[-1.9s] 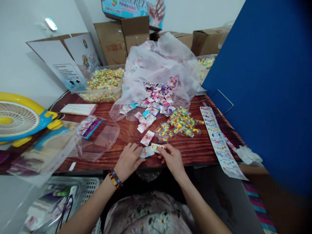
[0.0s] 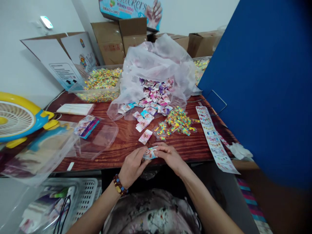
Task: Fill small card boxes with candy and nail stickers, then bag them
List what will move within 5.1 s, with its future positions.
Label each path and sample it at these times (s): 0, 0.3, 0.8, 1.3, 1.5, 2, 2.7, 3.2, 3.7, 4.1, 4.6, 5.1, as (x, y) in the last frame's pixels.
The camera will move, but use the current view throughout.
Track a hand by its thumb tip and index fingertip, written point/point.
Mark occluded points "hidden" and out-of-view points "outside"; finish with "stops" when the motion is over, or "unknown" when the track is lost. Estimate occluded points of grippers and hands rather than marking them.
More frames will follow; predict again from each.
small blue card box: (151, 153) (149, 153) (149, 156) (151, 160) (152, 163) (151, 165) (151, 166) (152, 169) (149, 160) (125, 145) (124, 145) (122, 146)
nail sticker strip: (213, 138) (213, 138) (213, 138) (213, 138) (213, 138) (213, 138) (213, 138) (213, 138) (213, 138) (213, 138) (214, 140) (218, 121)
left hand: (149, 159)/(149, 149) (150, 159)/(150, 150) (148, 157)/(148, 148) (151, 162)/(150, 152) (152, 165)/(151, 155) (150, 166)/(145, 157) (151, 166)/(148, 154) (154, 169)/(153, 158) (152, 163)/(150, 151) (126, 146)/(125, 139) (125, 145)/(122, 136) (151, 146)/(148, 133)
right hand: (154, 152)/(151, 154) (153, 153)/(149, 155) (154, 149)/(150, 149) (153, 155)/(151, 153) (155, 157)/(152, 158) (152, 154)/(151, 156) (154, 158)/(146, 158) (156, 162)/(151, 161) (155, 158)/(152, 156) (213, 131)/(209, 127) (211, 130)/(207, 132) (230, 111)/(228, 114)

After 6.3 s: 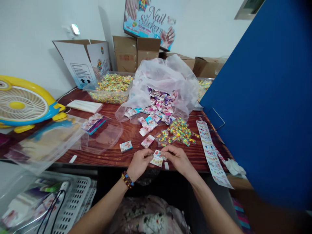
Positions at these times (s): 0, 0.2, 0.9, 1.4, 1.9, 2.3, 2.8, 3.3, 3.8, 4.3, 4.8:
small pink card box: (148, 141) (148, 141) (148, 141) (148, 141) (148, 141) (148, 141) (153, 142) (152, 150) stops
nail sticker strip: (157, 158) (157, 161) (152, 157) (153, 156) (155, 153) (157, 154) (165, 139) (160, 146) (157, 147) (156, 149) hidden
small clear candy packet: hidden hidden hidden (154, 158) (155, 156) (157, 156) (165, 140) (159, 147) (157, 149) hidden hidden
left hand: (155, 157)/(157, 157) (152, 158)/(156, 156) (153, 154)/(150, 155) (154, 152)/(152, 155) (156, 152)/(153, 153) (156, 152)/(156, 154) (149, 146)/(150, 136) (150, 154)/(151, 142) (150, 155)/(151, 141) (151, 155)/(152, 142) (152, 155)/(152, 142)
right hand: (160, 153)/(161, 157) (157, 157)/(159, 157) (166, 148)/(165, 149) (158, 162)/(155, 165) (159, 154)/(158, 153) (160, 153)/(159, 155) (167, 138)/(166, 140) (161, 144)/(163, 149) (157, 147)/(157, 147) (156, 147)/(157, 148) (156, 150)/(152, 149)

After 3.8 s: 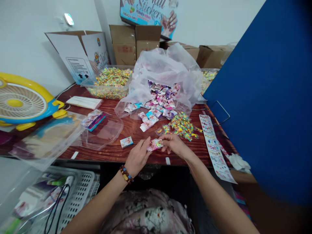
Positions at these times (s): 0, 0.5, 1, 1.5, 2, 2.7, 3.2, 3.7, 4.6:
small pink card box: (153, 146) (154, 147) (152, 145) (150, 153) (152, 158) (154, 164) (153, 164) (155, 165) (126, 141)
left hand: (150, 150)/(152, 137) (151, 151)/(153, 138) (153, 150)/(153, 138) (154, 155)/(151, 148) (153, 157)/(151, 152) (155, 163)/(150, 156) (155, 163)/(153, 155) (156, 163)/(156, 157) (128, 144)/(128, 135)
right hand: (158, 143)/(157, 143) (157, 143)/(157, 144) (156, 146)/(152, 145) (159, 149)/(155, 146) (156, 153)/(152, 153) (156, 156)/(153, 156) (158, 159)/(149, 159) (161, 161)/(155, 159) (215, 147)/(211, 144)

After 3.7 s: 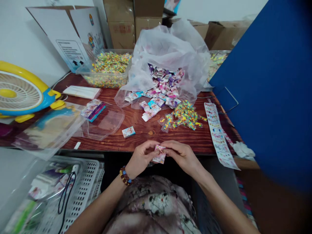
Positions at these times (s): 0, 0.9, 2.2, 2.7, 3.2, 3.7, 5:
small pink card box: (159, 154) (129, 130) (130, 128) stops
nail sticker strip: (218, 135) (220, 133) (208, 136) (184, 141) (176, 144) (175, 148) (173, 145)
left hand: (161, 151)/(160, 146) (131, 133)/(130, 125) (190, 138)/(190, 131) (182, 139)/(179, 143) (176, 137)/(173, 139) (175, 143)/(175, 144) (173, 143)/(168, 144)
right hand: (165, 150)/(160, 148) (222, 135)/(217, 133) (226, 111)/(226, 120) (197, 121)/(200, 130) (179, 152)/(172, 150) (180, 141)/(177, 138) (196, 125)/(195, 126)

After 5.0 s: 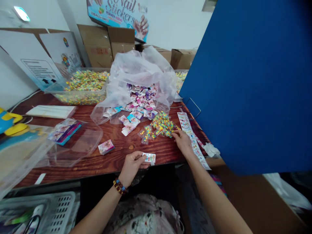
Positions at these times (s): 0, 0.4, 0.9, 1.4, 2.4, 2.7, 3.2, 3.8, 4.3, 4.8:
small purple card box: hidden hidden hidden hidden hidden (129, 138) (133, 155) stops
nail sticker strip: (149, 158) (148, 156) (152, 154) (146, 152) (160, 149) (149, 147) (139, 140) (140, 149) (138, 149) hidden
small clear candy packet: (170, 133) (169, 139) (153, 154) (149, 155) (159, 152) (148, 151) (139, 143) (140, 151) (138, 152) hidden
left hand: (149, 156)/(147, 157) (149, 155)/(146, 155) (153, 151)/(150, 153) (150, 150)/(146, 151) (120, 124)/(124, 119) (129, 144)/(129, 134) (133, 161)/(133, 150) (132, 159)/(130, 150) (132, 159)/(131, 151) (134, 157)/(132, 150)
right hand: (171, 134)/(170, 135) (171, 138)/(173, 141) (157, 148)/(159, 151) (150, 149)/(151, 149) (163, 149)/(162, 151) (153, 146)/(153, 148) (140, 140)/(143, 142) (143, 145)/(145, 149) (138, 150)/(137, 152) (138, 151)/(136, 155)

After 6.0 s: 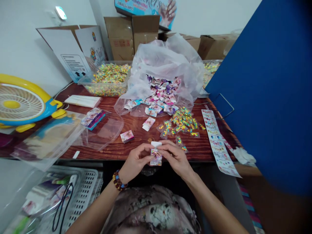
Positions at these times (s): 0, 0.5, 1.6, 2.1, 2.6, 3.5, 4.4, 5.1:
small pink card box: (127, 136) (127, 136) (127, 136) (127, 136) (127, 136) (127, 139) (88, 133) (85, 136)
small purple card box: (156, 157) (158, 160) (158, 163) (150, 153) (128, 133) (127, 136) (89, 132) (88, 134)
clear plastic bag of card boxes: (100, 129) (100, 129) (100, 129) (100, 129) (100, 129) (100, 129) (92, 127) (88, 129)
left hand: (155, 157)/(155, 150) (156, 160)/(154, 153) (157, 161)/(158, 153) (151, 156)/(150, 145) (127, 139)/(127, 128) (104, 143)/(103, 132) (96, 144)/(84, 133) (97, 149)/(88, 136)
right hand: (160, 151)/(156, 150) (161, 150)/(159, 152) (163, 158)/(158, 156) (155, 151)/(154, 150) (178, 151)/(176, 150) (131, 140)/(124, 130) (93, 136)/(93, 132) (93, 139)/(98, 142)

